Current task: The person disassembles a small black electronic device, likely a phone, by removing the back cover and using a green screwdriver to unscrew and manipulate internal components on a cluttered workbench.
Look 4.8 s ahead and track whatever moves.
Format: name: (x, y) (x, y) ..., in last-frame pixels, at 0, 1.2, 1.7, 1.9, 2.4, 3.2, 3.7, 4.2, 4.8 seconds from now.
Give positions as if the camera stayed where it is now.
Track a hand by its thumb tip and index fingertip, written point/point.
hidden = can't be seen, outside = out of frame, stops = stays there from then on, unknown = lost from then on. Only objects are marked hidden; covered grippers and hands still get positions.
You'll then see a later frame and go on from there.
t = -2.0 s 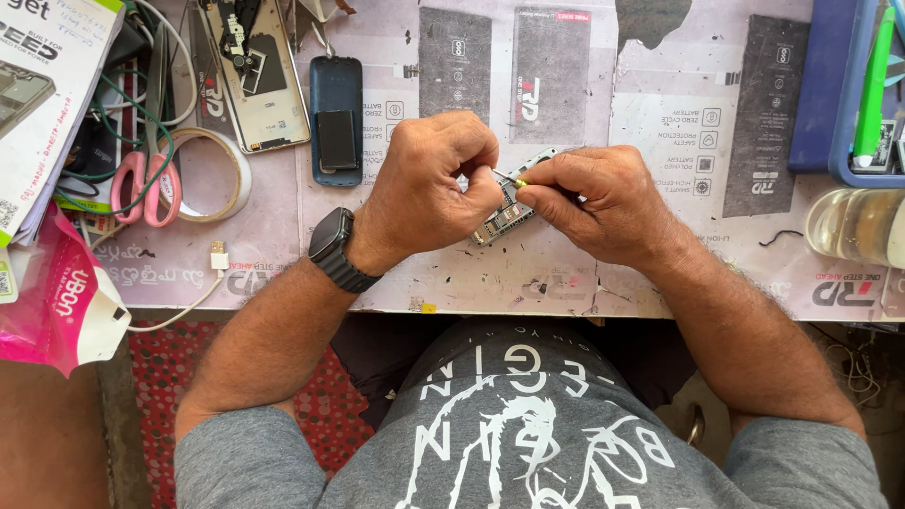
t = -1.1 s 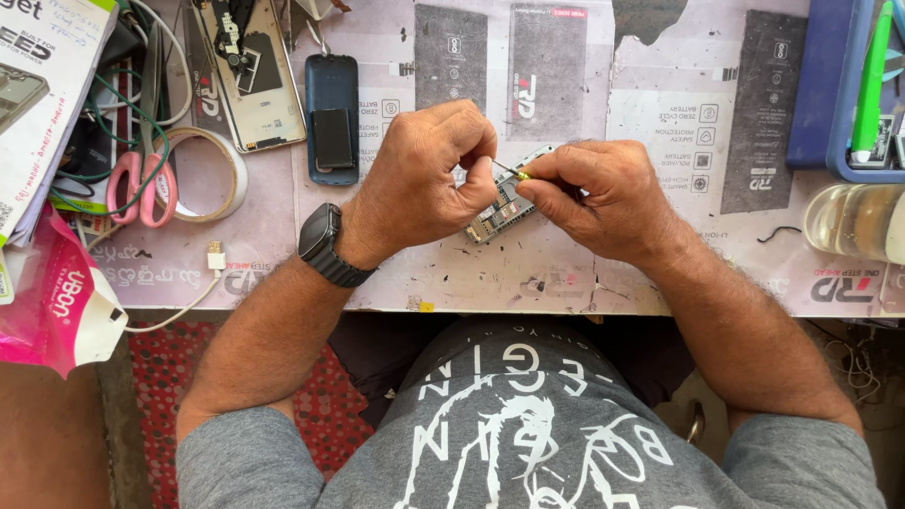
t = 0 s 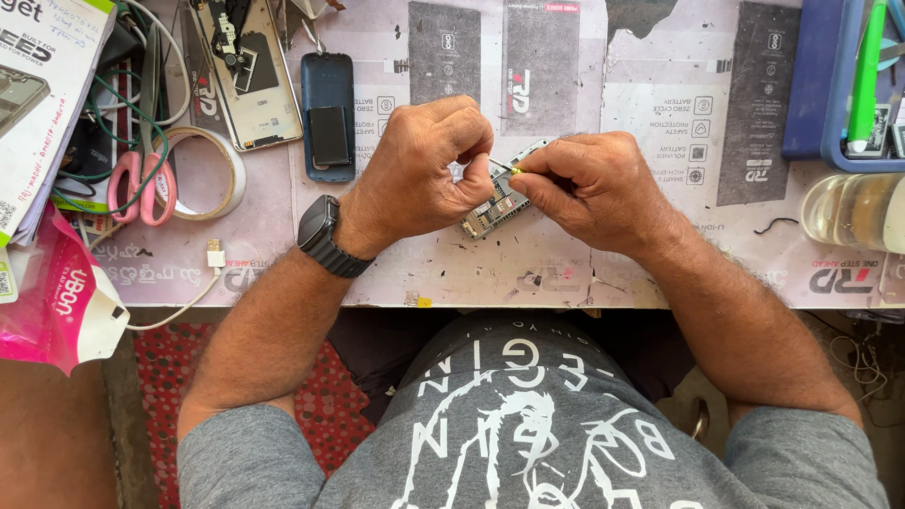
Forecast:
left hand: (480, 153)/(477, 157) (477, 148)/(474, 158) (466, 122)/(455, 147) (487, 148)/(484, 159) (455, 84)/(429, 125) (439, 113)/(436, 125) (485, 146)/(487, 144) (485, 147)/(477, 151) (481, 159)/(473, 168)

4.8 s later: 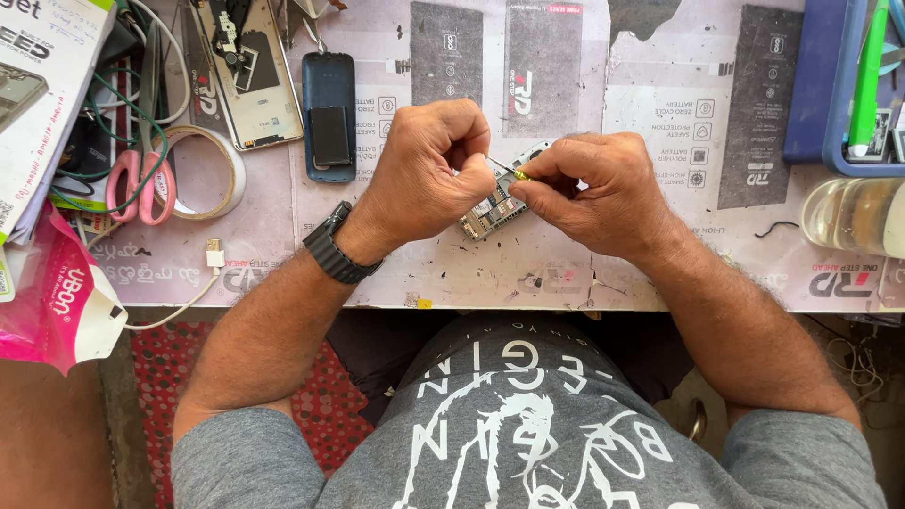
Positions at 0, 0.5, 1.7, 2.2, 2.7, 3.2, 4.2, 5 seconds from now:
green precision screwdriver: (520, 175) (522, 169) (518, 171) (514, 174) (520, 169) (530, 150) (633, 142) (632, 118)
small opened phone with silver frame: (503, 198) (503, 198) (503, 198) (503, 198) (503, 198) (503, 198) (517, 180) (522, 167)
left hand: (482, 161)/(473, 169) (471, 151)/(466, 149) (479, 144)/(475, 146) (473, 154)/(467, 163) (427, 108)/(433, 126) (434, 70)/(411, 118) (506, 216)/(521, 160) (507, 212)/(524, 159)
right hand: (514, 190)/(530, 185) (520, 182)/(526, 179) (513, 186)/(526, 181) (508, 186)/(521, 181) (512, 184)/(523, 176) (527, 164)/(532, 155) (579, 166)/(594, 131) (597, 138)/(686, 87)

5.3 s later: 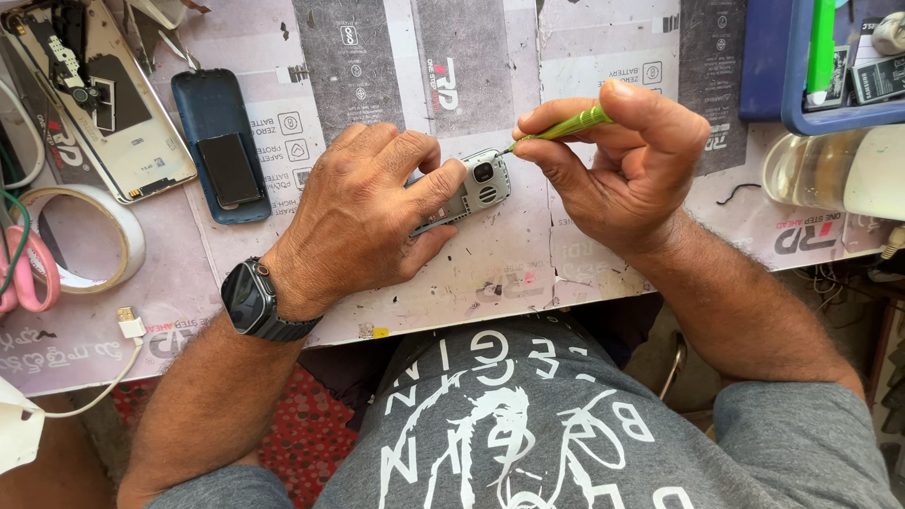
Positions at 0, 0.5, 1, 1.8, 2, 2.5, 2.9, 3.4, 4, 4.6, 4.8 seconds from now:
green precision screwdriver: (568, 126) (530, 141) (491, 150) (507, 169) (511, 174) (484, 168) stops
small opened phone with silver frame: (458, 192) (454, 193) (452, 193) (466, 204) (463, 205) (454, 204) (457, 204) (447, 208) stops
left hand: (453, 231)/(459, 177) (448, 233)/(449, 172) (451, 234)/(450, 172) (463, 247)/(453, 174) (462, 250)/(453, 166) (456, 257)/(460, 163) (453, 259)/(461, 160) (431, 254)/(453, 172) stops
right hand: (527, 149)/(608, 94) (505, 161)/(546, 118) (497, 158)/(518, 125) (500, 169)/(516, 145) (489, 180)/(512, 157) (477, 177)/(487, 150) (481, 172)/(482, 143) (470, 168)/(477, 142) (486, 165)/(480, 147) (489, 150)/(479, 134) (484, 154)/(473, 138)

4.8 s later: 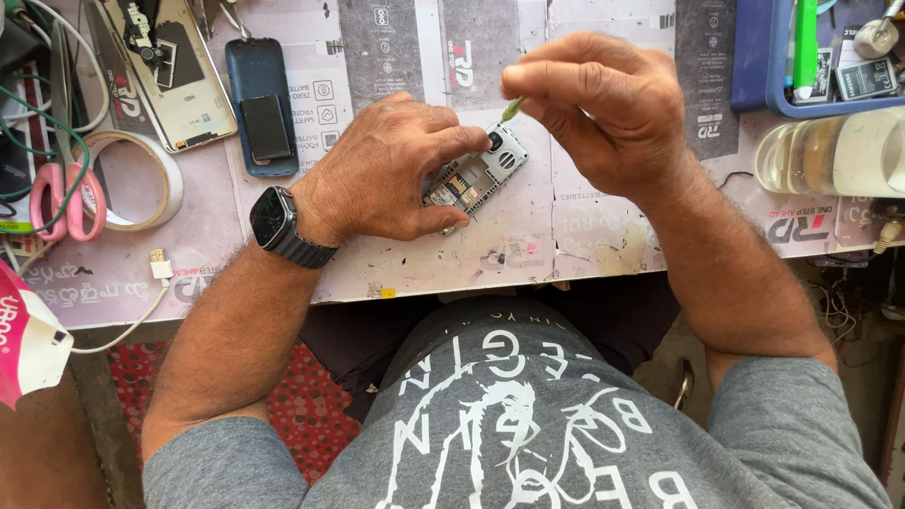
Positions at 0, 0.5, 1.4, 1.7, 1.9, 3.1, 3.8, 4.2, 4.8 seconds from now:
green precision screwdriver: (513, 107) (502, 118) (505, 120) (507, 112) (519, 105) (572, 125) (564, 132) (534, 147) (533, 145)
right hand: (515, 101)/(509, 81) (514, 127)/(505, 104) (511, 128)/(508, 106) (514, 123)/(512, 98) (517, 118)/(512, 85) (556, 138)/(597, 92) (548, 138)/(586, 104) (535, 164)/(542, 142) (538, 157)/(543, 136)

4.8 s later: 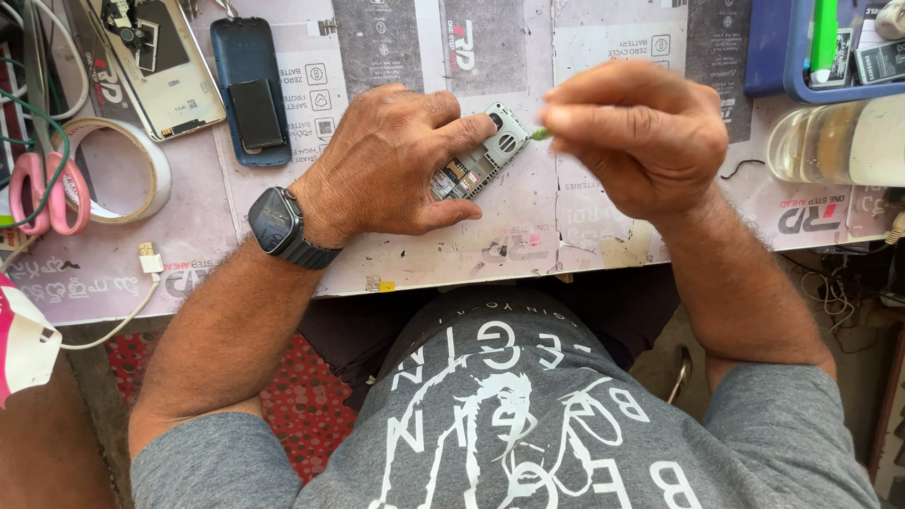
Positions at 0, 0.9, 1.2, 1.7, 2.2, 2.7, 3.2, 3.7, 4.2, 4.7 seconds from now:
green precision screwdriver: (542, 134) (563, 127) (562, 122) (571, 124) (532, 125) (542, 120) stops
left hand: (476, 219)/(491, 129) (486, 204)/(504, 119) (486, 208)/(503, 119) (492, 199)/(508, 113) (469, 197)/(480, 117) (473, 205)/(484, 121) (474, 205)/(486, 121) (475, 206)/(487, 120) (477, 204)/(486, 117) (477, 198)/(483, 113)
right hand: (547, 148)/(553, 125) (578, 122)/(592, 95) (566, 122)/(588, 90) (564, 128)/(593, 90) (536, 137)/(544, 115) (553, 114)/(546, 97) (548, 129)/(549, 104) (558, 125)/(554, 103) stops

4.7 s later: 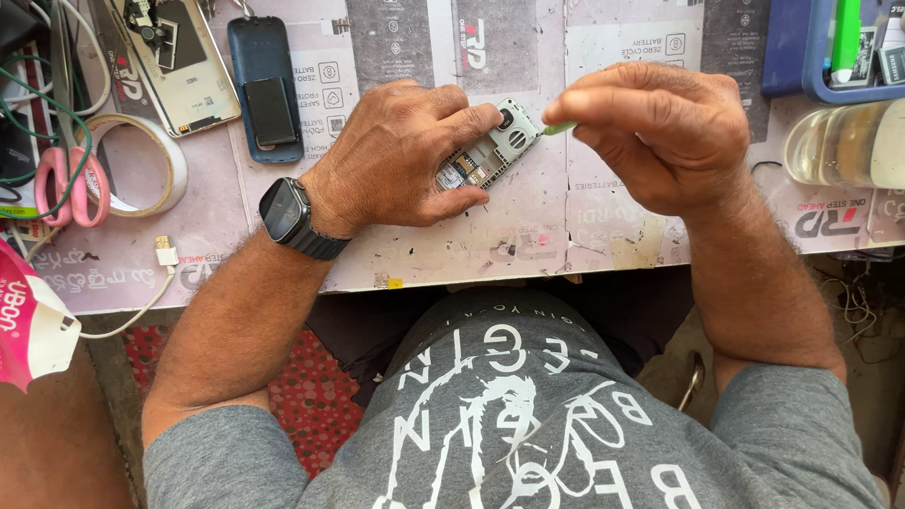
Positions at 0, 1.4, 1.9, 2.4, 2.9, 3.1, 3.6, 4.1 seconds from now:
green precision screwdriver: (557, 129) (583, 96) (525, 99) (494, 115) (458, 138) hidden hidden hidden
small opened phone with silver frame: (486, 150) (486, 151) (486, 154) (479, 162) (481, 160) (469, 166) (478, 164) (479, 162)
left hand: (487, 202)/(495, 118) (480, 199)/(480, 114) (460, 213)/(425, 147) (463, 226)/(420, 162) (462, 219)/(431, 157) (465, 220)/(433, 159) (463, 220)/(436, 157) (463, 218)/(442, 149)
right hand: (573, 136)/(569, 115) (588, 100)/(623, 50) (523, 99)/(550, 54) (495, 122)/(520, 78) (469, 132)/(466, 108) (453, 178)/(453, 152) (456, 151)/(437, 131) (455, 156)/(444, 130)

